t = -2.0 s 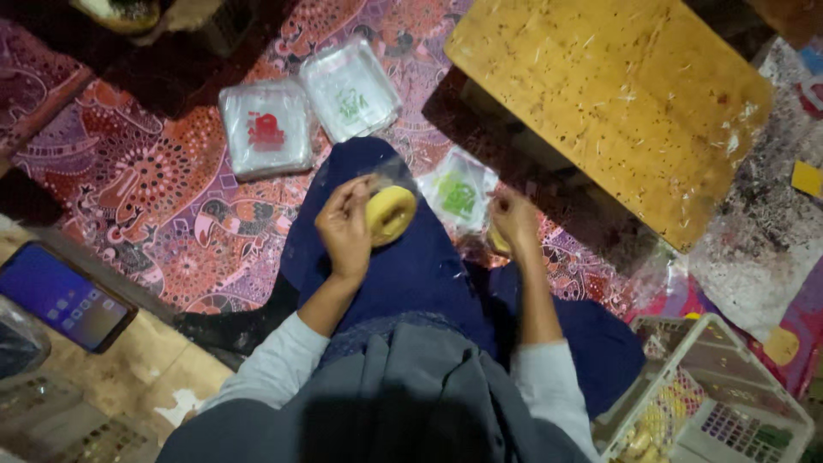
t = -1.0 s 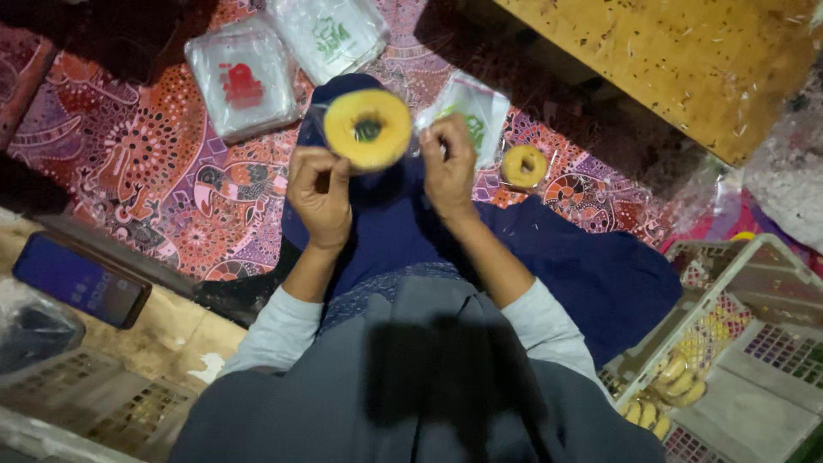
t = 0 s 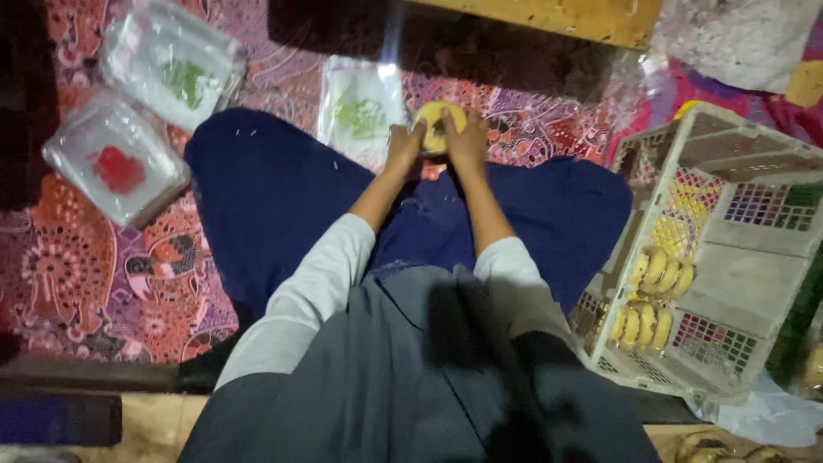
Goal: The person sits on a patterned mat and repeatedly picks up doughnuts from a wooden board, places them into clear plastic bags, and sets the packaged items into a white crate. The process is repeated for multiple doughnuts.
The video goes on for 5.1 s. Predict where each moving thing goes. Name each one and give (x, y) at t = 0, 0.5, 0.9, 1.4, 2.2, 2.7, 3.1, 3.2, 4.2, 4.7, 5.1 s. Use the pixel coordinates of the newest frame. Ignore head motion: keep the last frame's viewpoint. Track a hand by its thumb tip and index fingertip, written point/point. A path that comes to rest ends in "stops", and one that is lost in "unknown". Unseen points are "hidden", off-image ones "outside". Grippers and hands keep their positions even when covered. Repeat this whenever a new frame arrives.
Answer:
bagged ring doughnut with sprinkles: (440, 126) (443, 124) (772, 302) (690, 343) (668, 319) stops
bagged ring doughnut: (536, 187) (652, 256) (748, 312) (681, 339) (658, 317) stops
large yellow wooden board: (566, 13) (566, 13) (566, 13) (566, 13) (566, 13) (566, 13) (566, 13) (566, 13) outside outside outside
left hand: (424, 122)/(412, 129) (427, 120)/(433, 119) (488, 170)/(488, 169) (472, 181)/(470, 175) (476, 288)/(474, 282) (432, 256)/(435, 243) (393, 186)/(397, 169) (337, 69)/(335, 51) outside outside outside
right hand: (443, 112)/(467, 100) (472, 124)/(486, 101) (767, 295)/(815, 301) (687, 334)/(712, 340) (647, 300)/(632, 283) (657, 258)/(665, 254) (661, 202)/(691, 184) (640, 133)/(661, 114) (589, 15)/outside outside (589, 8)/(600, 2)

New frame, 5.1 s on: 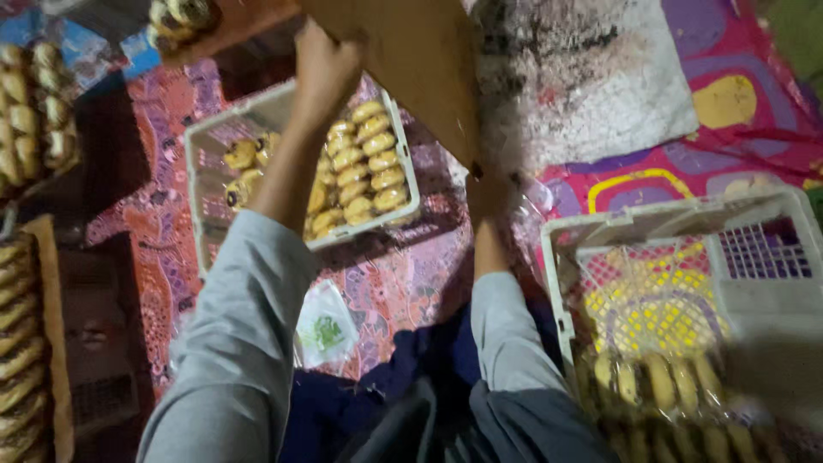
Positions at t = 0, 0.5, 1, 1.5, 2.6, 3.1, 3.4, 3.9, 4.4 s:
large yellow wooden board: (418, 58) (410, 53) (235, 57) (280, 173) (293, 188) (290, 201) (303, 203) stops
clear plastic bag with green print: hidden hidden hidden hidden (352, 144) (321, 179) (441, 6) (453, 28) (481, 41)
left hand: (349, 30)/(350, 16) (338, 28)/(342, 20) (190, 156)/(204, 158) (225, 276)/(226, 275) (242, 299)/(240, 290) (239, 307)/(235, 293) (247, 307)/(251, 309) (242, 310)/(237, 298) (234, 314)/(229, 300)
right hand: (475, 166)/(482, 156) (470, 160)/(473, 162) (447, 167)/(457, 144) (523, 110)/(539, 97) (375, 159)/(367, 151) (361, 175)/(342, 167) (433, 52)/(426, 37) (441, 39)/(453, 30) (462, 46)/(481, 52)

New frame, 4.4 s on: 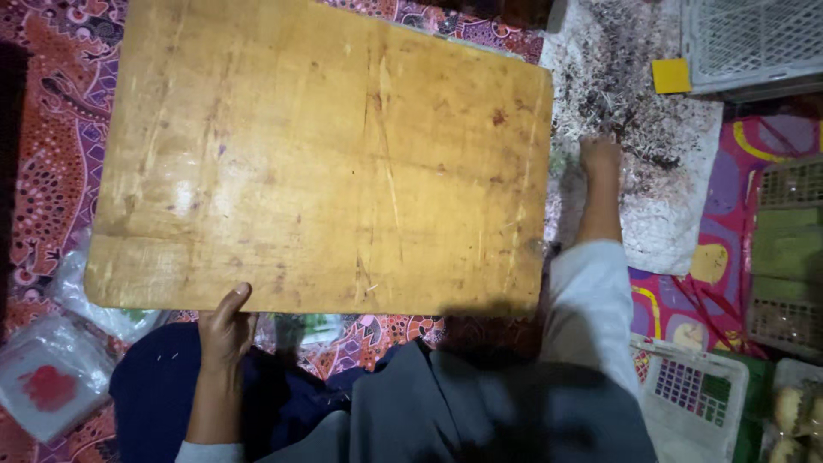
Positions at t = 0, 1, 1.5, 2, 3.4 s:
large yellow wooden board: (328, 167) (339, 167) (371, 199) (335, 307) outside
left hand: (242, 288)/(233, 263) (254, 286)/(249, 267) (301, 288)/(301, 277) (258, 419)/(248, 392) outside
right hand: (578, 122)/(583, 135) (551, 184)/(584, 160) (520, 268)/(494, 281) (483, 305)/(466, 295) outside

